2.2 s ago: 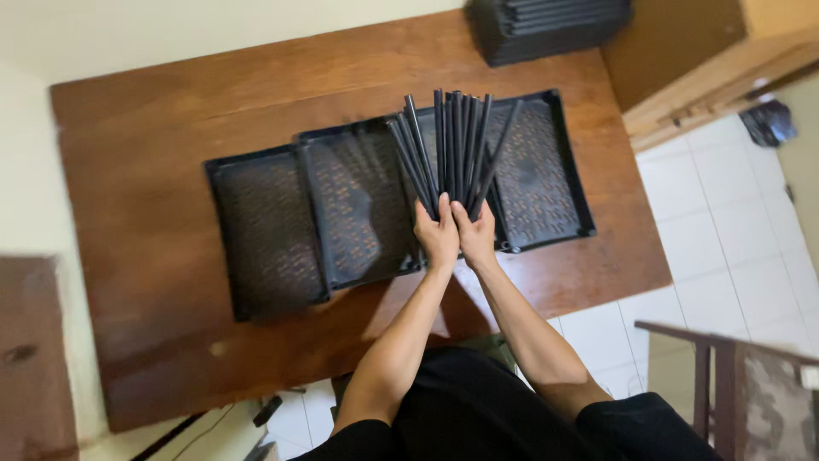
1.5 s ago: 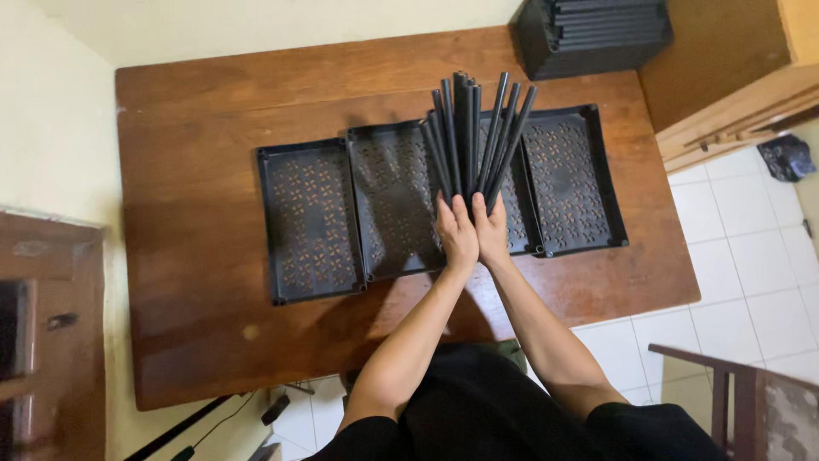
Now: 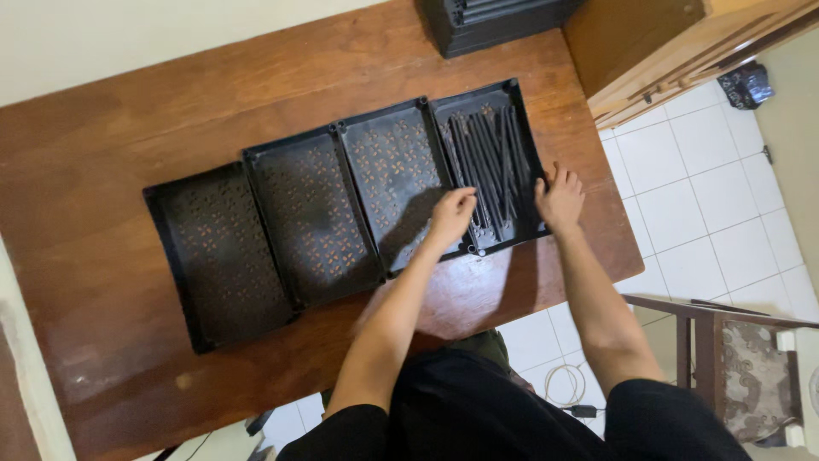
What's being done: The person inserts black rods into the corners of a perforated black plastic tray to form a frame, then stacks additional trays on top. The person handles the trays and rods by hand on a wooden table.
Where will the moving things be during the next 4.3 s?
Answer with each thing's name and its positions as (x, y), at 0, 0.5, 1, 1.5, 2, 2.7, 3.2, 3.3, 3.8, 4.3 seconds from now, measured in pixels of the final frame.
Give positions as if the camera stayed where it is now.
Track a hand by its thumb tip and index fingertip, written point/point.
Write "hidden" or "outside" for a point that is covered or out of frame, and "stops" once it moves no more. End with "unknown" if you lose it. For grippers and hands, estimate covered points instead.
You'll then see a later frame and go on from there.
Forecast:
perforated black plastic tray: (490, 166) (520, 170) (429, 179) (405, 184) (414, 186) (415, 188) (408, 183) (409, 186) (438, 196) (434, 194)
perforated black plastic tray: (401, 186) (401, 186) (401, 186) (401, 186) (401, 186) (401, 186) (411, 195) (413, 196) (424, 205) (423, 204)
left hand: (472, 198)/(472, 189) (400, 213)/(401, 204) (382, 228)/(371, 215) (377, 241)/(364, 219) (393, 252)/(368, 230) (384, 248)/(366, 232) (384, 249)/(364, 229) (386, 248)/(366, 228) (415, 264)/(388, 237) (397, 264)/(378, 235)
right hand: (537, 181)/(553, 166) (573, 191)/(582, 199) (485, 199)/(491, 198) (461, 204)/(467, 204) (463, 216)/(463, 218) (461, 218)/(464, 218) (457, 214)/(461, 210) (461, 213)/(468, 213) (486, 234)/(485, 232) (486, 239)/(480, 230)

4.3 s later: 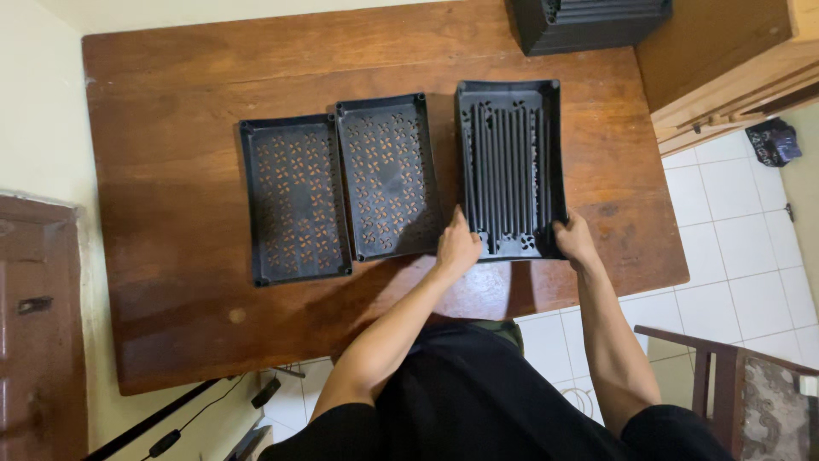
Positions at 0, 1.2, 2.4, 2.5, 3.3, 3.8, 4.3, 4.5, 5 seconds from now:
perforated black plastic tray: (511, 170) (391, 168) (375, 156) (343, 162) (286, 192) (341, 137) (400, 111) (404, 113) (402, 119)
left hand: (470, 232)/(453, 202) (356, 232)/(341, 207) (315, 207)/(327, 202) (281, 213)/(296, 209) (214, 239)/(263, 231) (297, 192)/(331, 179) (386, 182)/(382, 178) (304, 150)/(292, 139) (329, 154)/(302, 122)
right hand: (553, 222)/(546, 213) (447, 217)/(442, 199) (441, 218)/(435, 228) (414, 224)/(407, 232) (351, 249)/(342, 234) (414, 156)/(402, 164) (521, 128)/(492, 121) (494, 146)/(471, 148) (482, 155)/(463, 156)

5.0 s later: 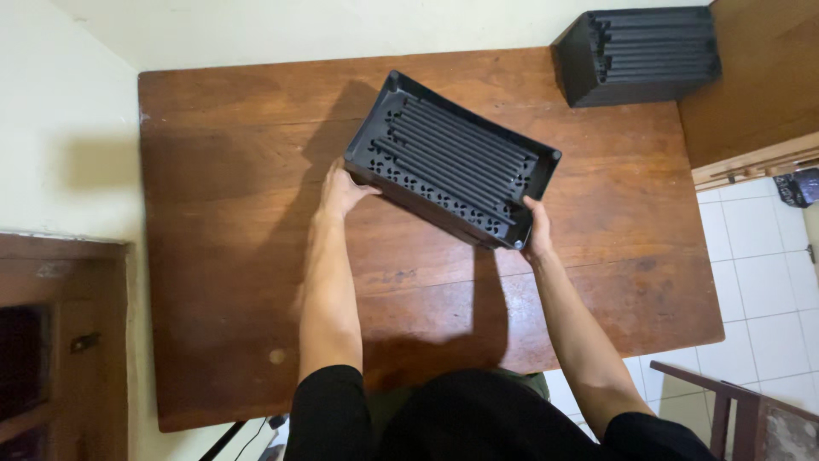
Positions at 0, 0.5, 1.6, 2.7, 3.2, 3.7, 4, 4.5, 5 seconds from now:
perforated black plastic tray: (453, 159) (467, 146) (459, 132) (465, 129) (463, 121) (457, 115) (457, 115) (460, 125) (462, 127)
left hand: (379, 190)/(354, 158) (384, 192)/(370, 176) (386, 189)/(345, 156) (376, 170)/(361, 143) (383, 179)/(360, 144) (383, 172)/(366, 149) (382, 175)/(364, 161) (381, 185)/(362, 173) (381, 185)/(367, 176)
right hand: (532, 197)/(510, 195) (555, 162)/(533, 164) (545, 138)/(531, 141) (557, 125)/(553, 143) (555, 118)/(548, 134) (547, 109)/(532, 118) (540, 149)/(535, 140) (521, 194)/(537, 159) (524, 197)/(538, 168)

